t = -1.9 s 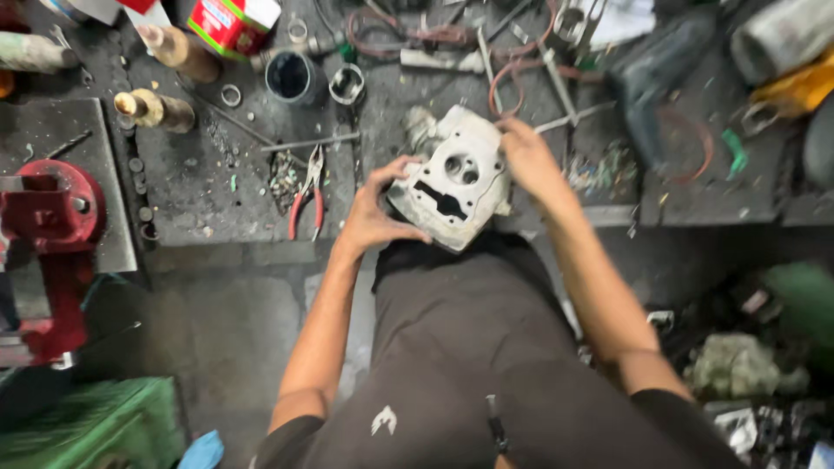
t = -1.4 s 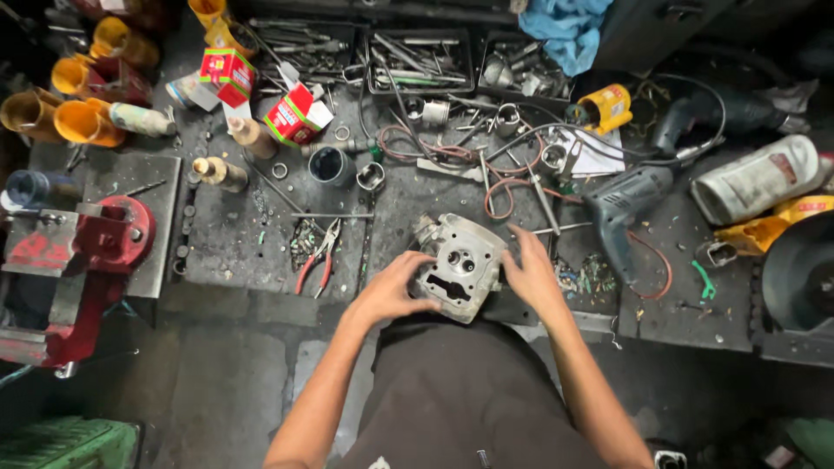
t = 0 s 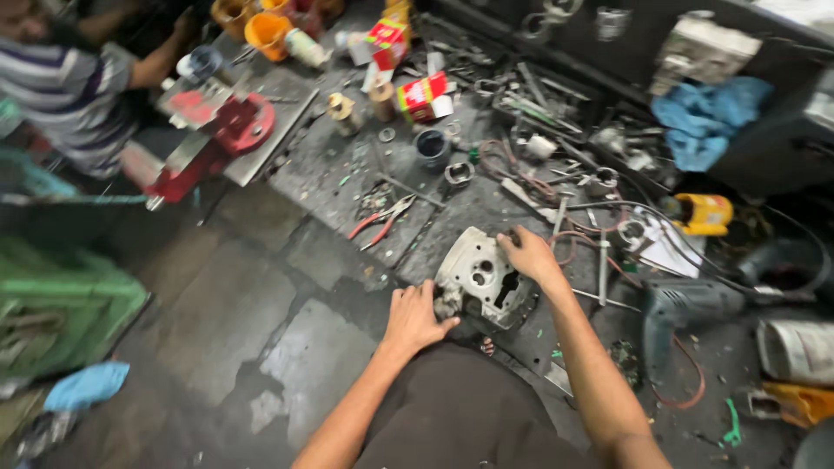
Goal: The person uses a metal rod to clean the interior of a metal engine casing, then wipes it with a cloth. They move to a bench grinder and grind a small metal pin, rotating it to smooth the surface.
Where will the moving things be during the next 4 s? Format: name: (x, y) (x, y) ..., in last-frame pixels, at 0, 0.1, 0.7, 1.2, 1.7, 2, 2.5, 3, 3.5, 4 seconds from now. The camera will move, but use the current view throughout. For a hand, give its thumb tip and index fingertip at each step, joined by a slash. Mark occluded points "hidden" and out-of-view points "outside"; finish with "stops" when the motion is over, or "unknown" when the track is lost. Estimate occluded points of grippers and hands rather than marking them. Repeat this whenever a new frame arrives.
grey metal engine cylinder head: (486, 278) (479, 274) (491, 276) (484, 279) (485, 280) (492, 277) (490, 275) (506, 285) hidden hidden
left hand: (460, 321)/(432, 287) (455, 314)/(427, 295) (470, 303)/(453, 256) (461, 303)/(435, 248) (462, 305)/(437, 248) (465, 308)/(443, 254) (430, 281)/(435, 266) (492, 329)/(505, 325) outside outside
right hand: (496, 236)/(507, 231) (497, 237)/(513, 225) (548, 305)/(568, 281) (533, 315)/(548, 296) (556, 318)/(569, 302) (547, 307)/(561, 289) (537, 317)/(548, 304) (433, 431)/(460, 436) outside outside

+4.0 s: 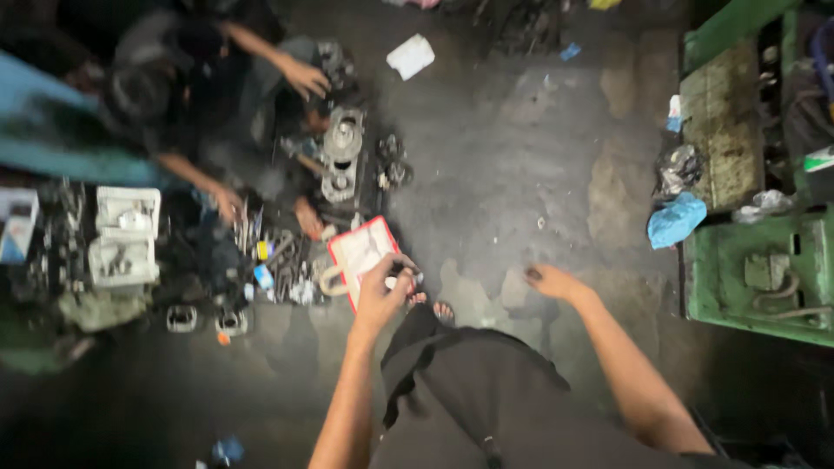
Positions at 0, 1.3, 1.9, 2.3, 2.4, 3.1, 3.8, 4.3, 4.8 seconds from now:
left hand: (408, 271)/(410, 269) outside outside outside outside outside outside unknown
right hand: (516, 274)/(518, 268) outside outside outside outside outside outside unknown

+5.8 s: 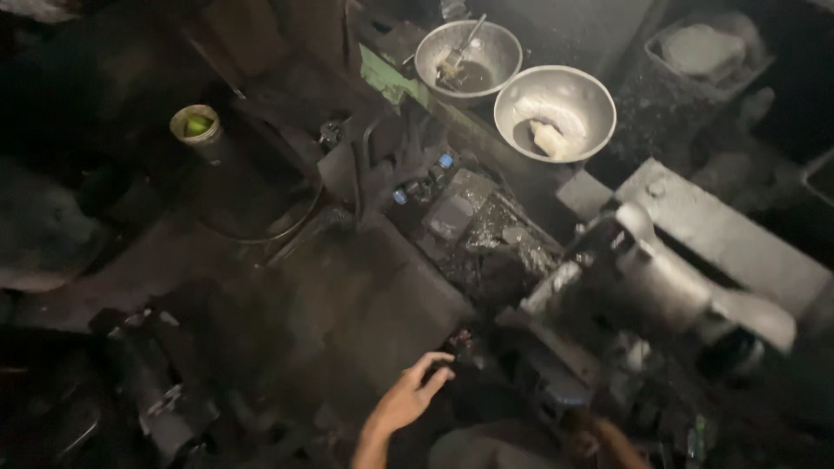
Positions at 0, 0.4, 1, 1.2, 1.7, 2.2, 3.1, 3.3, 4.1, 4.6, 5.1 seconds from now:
small thin metal pin: hidden hidden hidden hidden (524, 54) (545, 191) (515, 318) (500, 311) (525, 290) (534, 276) (521, 283)
left hand: (442, 371)/(445, 359) (441, 222)/(445, 220) (463, 80)/(472, 67) (470, 84)/(475, 79) (501, 60)/(510, 57) (514, 194)/(533, 191) (467, 306)/(514, 305) (500, 269)/(509, 290) (520, 279)/(510, 286) (525, 265)/(519, 278) (514, 263)/(512, 271)
right hand: (550, 406)/(558, 402) (517, 334)/(525, 334) (487, 317)/(497, 329) (471, 312)/(481, 329) (442, 279)/(446, 286) (479, 287)/(482, 285) (512, 335)/(525, 331) (524, 325)/(543, 332) (544, 315)/(554, 315) (550, 295)/(555, 297) (530, 305)/(538, 306)

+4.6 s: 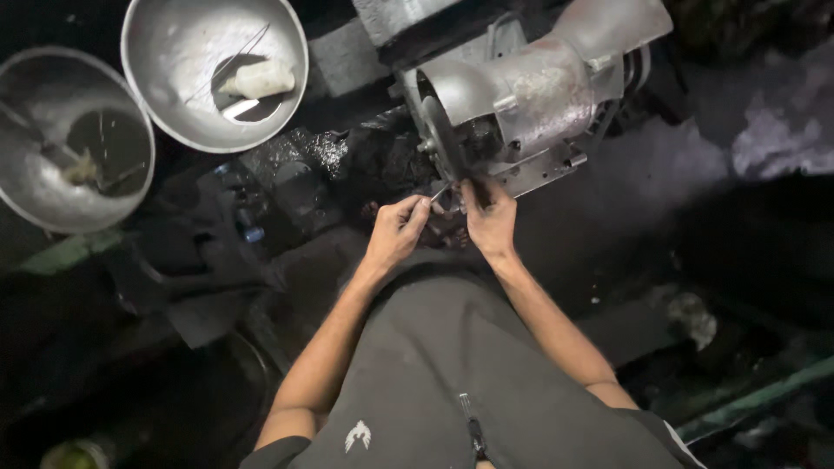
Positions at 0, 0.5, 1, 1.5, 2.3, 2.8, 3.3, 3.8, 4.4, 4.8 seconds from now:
small thin metal pin: (439, 194) (444, 214) (457, 188) (446, 190) (461, 198) (447, 189) (458, 197) (445, 189) (460, 196) (449, 195)
left hand: (427, 204)/(437, 213) (426, 222)/(431, 224) (445, 184)/(448, 196) (428, 186)/(447, 199) (446, 187)/(462, 201) (428, 188)/(444, 199) (440, 196)/(451, 208) (427, 188)/(444, 197) (440, 192)/(458, 205) (428, 191)/(447, 201)
right hand: (465, 185)/(467, 177) (468, 211)/(470, 200) (479, 180)/(483, 172) (471, 189)/(477, 187) (483, 193)/(488, 188) (468, 192)/(469, 189) (476, 201)/(482, 195) (467, 193)/(471, 192) (478, 199)/(485, 192) (470, 197)/(476, 194)

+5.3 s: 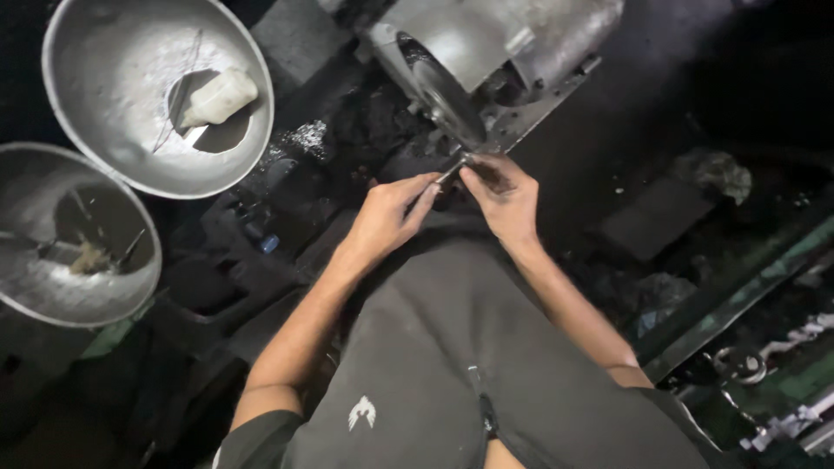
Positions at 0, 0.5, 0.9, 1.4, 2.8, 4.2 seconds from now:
small thin metal pin: (450, 171) (463, 146) (457, 146) (453, 152) (457, 143) (462, 147)
left hand: (435, 187)/(439, 172) (443, 152)/(464, 150) (440, 153)/(458, 151) (438, 159)/(452, 154) (438, 147)/(459, 144) (447, 154)/(469, 149)
right hand: (471, 170)/(474, 159) (487, 142)/(493, 135) (481, 143)/(487, 137) (475, 146)/(481, 141) (478, 141)/(483, 135) (489, 139)/(494, 129)

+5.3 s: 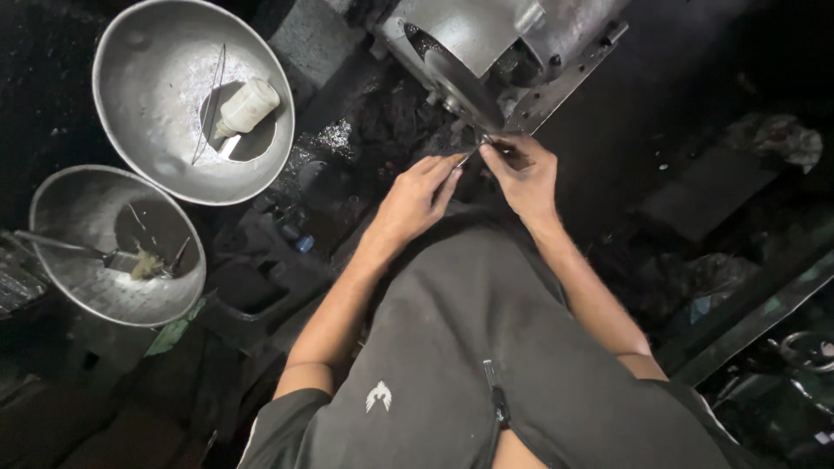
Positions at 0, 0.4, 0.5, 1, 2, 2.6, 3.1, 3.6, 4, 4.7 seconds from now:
small thin metal pin: (468, 155) (479, 132) (478, 134) (470, 133) (483, 136) (472, 133) (475, 152) (471, 138) (470, 137) (472, 172)
left hand: (457, 172)/(461, 155) (463, 134)/(488, 132) (459, 139)/(485, 134) (450, 143)/(473, 134) (462, 137)/(488, 140) (455, 143)/(476, 137) (462, 169)/(463, 156) (453, 141)/(479, 143) (450, 138)/(475, 140) (455, 194)/(457, 180)
right hand: (488, 148)/(492, 138) (510, 125)/(514, 112) (505, 126)/(509, 116) (491, 128)/(495, 117) (505, 129)/(510, 120) (491, 127)/(495, 121) (493, 148)/(494, 141) (500, 130)/(504, 121) (492, 127)/(493, 124) (496, 172)/(498, 161)

